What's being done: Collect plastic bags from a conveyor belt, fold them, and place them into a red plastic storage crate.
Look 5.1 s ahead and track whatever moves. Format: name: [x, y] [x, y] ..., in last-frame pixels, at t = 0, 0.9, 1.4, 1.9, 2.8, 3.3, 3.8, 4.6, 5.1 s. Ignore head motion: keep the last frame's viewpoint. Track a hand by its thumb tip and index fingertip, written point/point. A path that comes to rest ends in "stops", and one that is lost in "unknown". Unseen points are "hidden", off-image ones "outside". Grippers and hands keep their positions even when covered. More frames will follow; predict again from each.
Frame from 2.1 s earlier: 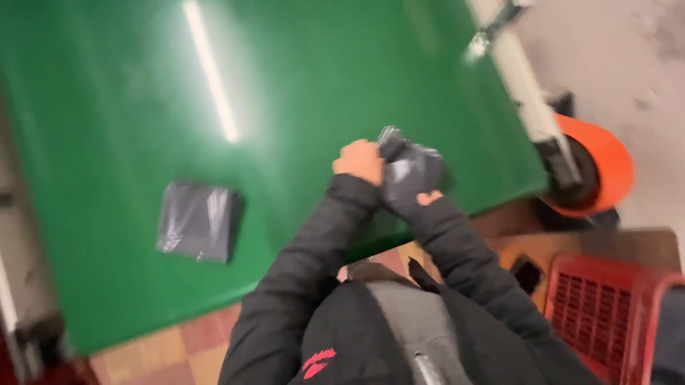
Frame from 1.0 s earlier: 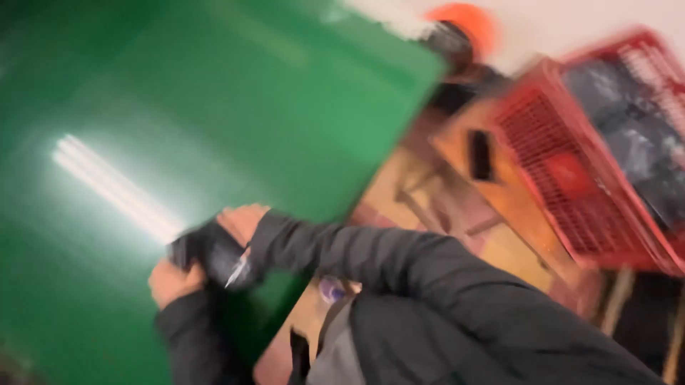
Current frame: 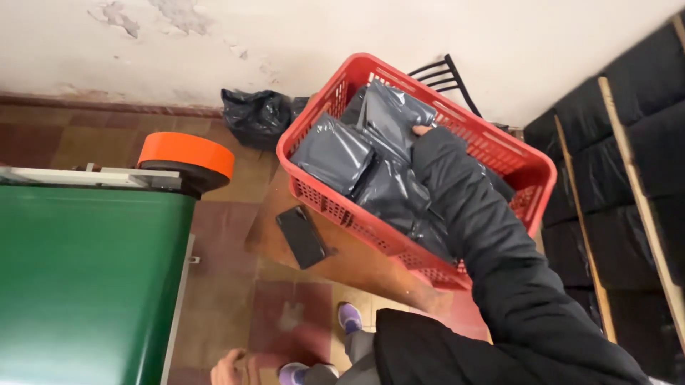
folded black plastic bag: [396, 118] [371, 120] hidden hidden hidden hidden hidden hidden hidden
left hand: [252, 352]/[240, 351] outside outside outside outside outside outside outside outside
right hand: [413, 143]/[411, 131] [353, 147]/[339, 145] [259, 271]/[236, 265] outside outside outside outside outside outside

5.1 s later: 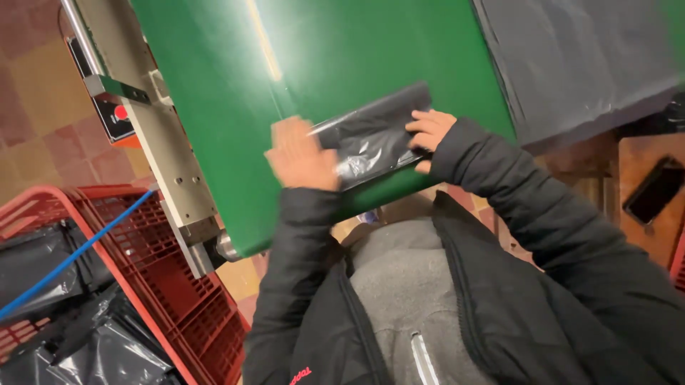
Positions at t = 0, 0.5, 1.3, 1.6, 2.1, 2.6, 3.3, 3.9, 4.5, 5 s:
glossy black plastic bag: [366, 139] [353, 186] [416, 173] [407, 203] [378, 166] stops
dark gray plastic bag: [573, 59] [573, 59] [573, 59] [573, 59] outside outside outside outside outside [628, 29]
left hand: [328, 153]/[304, 124] [353, 238]/[326, 195] [439, 194]/[421, 200] [526, 225]/[515, 201] [646, 200]/[666, 185] [529, 2]/[519, 2] outside [480, 16]/[466, 17] [583, 83]/[584, 72] [581, 34]/[564, 31]
right hand: [417, 163]/[409, 142] [395, 178]/[405, 138] [480, 209]/[484, 204] [552, 229]/[543, 235] outside outside outside outside [560, 89]/[550, 78] [618, 69]/[607, 61]

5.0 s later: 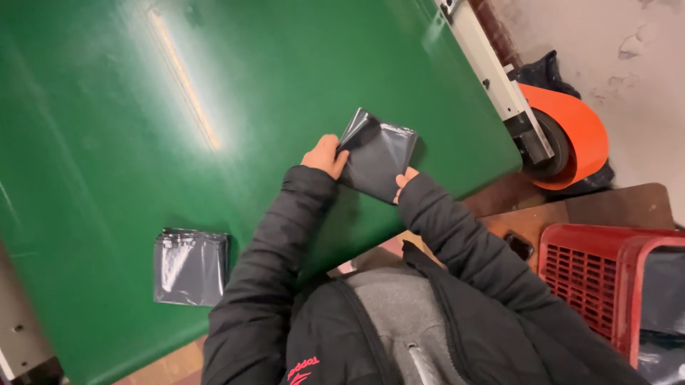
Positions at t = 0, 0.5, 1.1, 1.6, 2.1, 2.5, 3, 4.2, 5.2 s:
glossy black plastic bag: [192, 267] [192, 267] [251, 216] [503, 225] outside hidden hidden hidden hidden
dark gray plastic bag: [377, 156] [220, 187] [188, 234] [668, 302] outside hidden hidden hidden hidden
glossy black plastic bag: hidden hidden hidden hidden hidden [295, 82] [182, 117] [191, 156] [218, 168]
left hand: [348, 154]/[337, 149] [230, 192]/[213, 179] [207, 239]/[205, 224] [449, 251]/[459, 220] [350, 237]/[336, 227] [398, 257]/[387, 238] [263, 240]/[224, 200] [203, 301]/[201, 288] [159, 155]/[147, 149]
right hand: [398, 178]/[391, 170] [295, 183]/[299, 153] [272, 221]/[284, 176] [592, 271]/[613, 253] outside [617, 244]/[650, 215] [288, 237]/[276, 183] [323, 245]/[306, 241] [264, 109]/[261, 102]

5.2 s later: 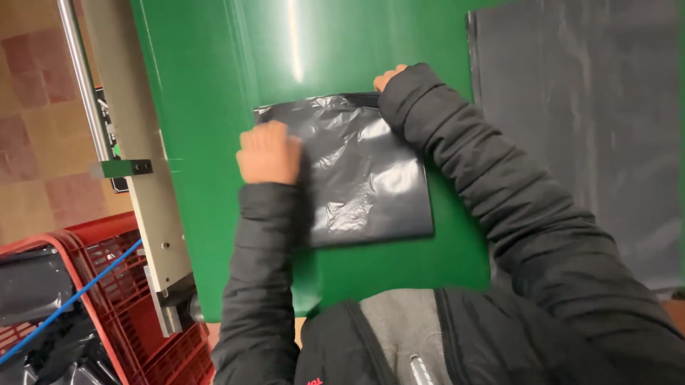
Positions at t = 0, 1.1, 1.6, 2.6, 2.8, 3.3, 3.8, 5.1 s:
glossy black plastic bag: [353, 171] [425, 245] [526, 343] outside stops
dark gray plastic bag: [583, 139] [583, 139] [583, 139] [611, 227] [639, 240] [616, 220] [497, 153] [567, 157]
left hand: [291, 138]/[282, 132] [399, 223]/[368, 187] [425, 301]/[414, 298] [528, 353]/[550, 319] [538, 314]/[568, 306] [486, 227]/[499, 215] [401, 127]/[392, 123] [488, 199]/[487, 199]
right hand: [387, 98]/[386, 91] [392, 210]/[407, 170] [422, 293]/[410, 279] [533, 316]/[518, 323] [571, 290]/[548, 287] [682, 176]/outside [511, 84]/[517, 52] [508, 209]/[498, 187]

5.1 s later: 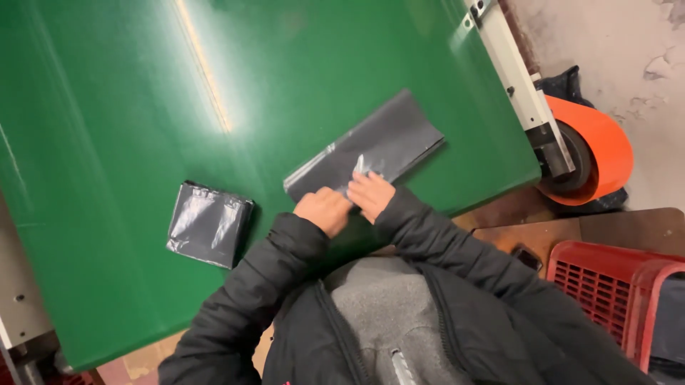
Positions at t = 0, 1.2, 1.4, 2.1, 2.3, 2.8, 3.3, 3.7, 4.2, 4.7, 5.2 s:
glossy black plastic bag: [210, 225] [208, 203] [234, 187] [327, 251] [466, 322] outside hidden hidden hidden hidden hidden
dark gray plastic bag: [366, 150] [241, 193] [238, 201] [348, 276] [539, 384] outside outside hidden hidden hidden hidden
glossy black plastic bag: hidden hidden hidden hidden hidden hidden [366, 223] [235, 277] [126, 261] [53, 261] [137, 220]
left hand: [340, 205]/[338, 204] [193, 198]/[176, 188] [208, 188]/[179, 181] [318, 249]/[316, 232] [434, 317]/[460, 311] [615, 376]/[653, 364] [507, 335]/[514, 315] [323, 308]/[295, 284] [197, 334]/[198, 320] [47, 305]/[47, 294] [62, 173]/[53, 172]
right hand: [364, 212]/[351, 193] [274, 191]/[277, 167] [252, 194]/[258, 167] [364, 262]/[364, 227] [542, 368]/[601, 361] outside [643, 298]/[669, 281] [392, 340]/[399, 307] [269, 284]/[257, 282] [248, 226]/[242, 214] [177, 151]/[171, 135]

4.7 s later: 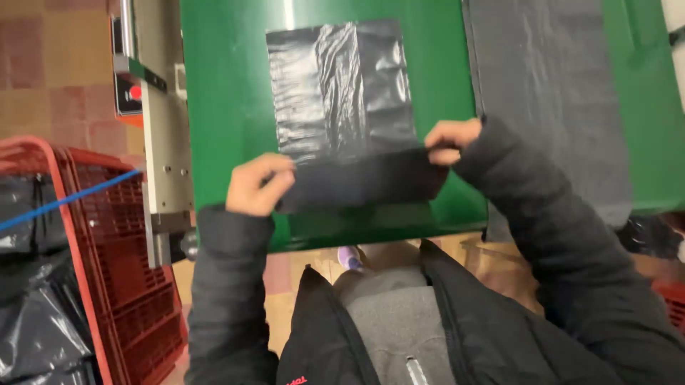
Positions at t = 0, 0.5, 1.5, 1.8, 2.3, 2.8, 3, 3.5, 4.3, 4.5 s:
glossy black plastic bag: [348, 123] [333, 136] [372, 144] [386, 159] [411, 190] [441, 215] [451, 224] [358, 218] stops
dark gray plastic bag: [551, 107] [551, 107] [551, 107] [551, 107] [551, 107] [551, 107] [551, 107] [501, 194] [452, 168] [455, 184]
left hand: [289, 174]/[289, 167] [269, 96]/[263, 93] [296, 134]/[288, 131] [376, 171]/[365, 138] [348, 225]/[343, 220] [394, 211]/[379, 213] [404, 216]/[384, 215] [497, 325]/[540, 289] [423, 128]/[416, 121] [415, 136]/[407, 129]
right hand: [432, 160]/[430, 148] [361, 94]/[362, 78] [414, 175]/[410, 174] [387, 176]/[392, 158] [398, 213]/[398, 188] [429, 228]/[426, 217] [431, 254]/[431, 255] [534, 338]/[518, 324] [526, 119]/[537, 103] [512, 121]/[524, 92]

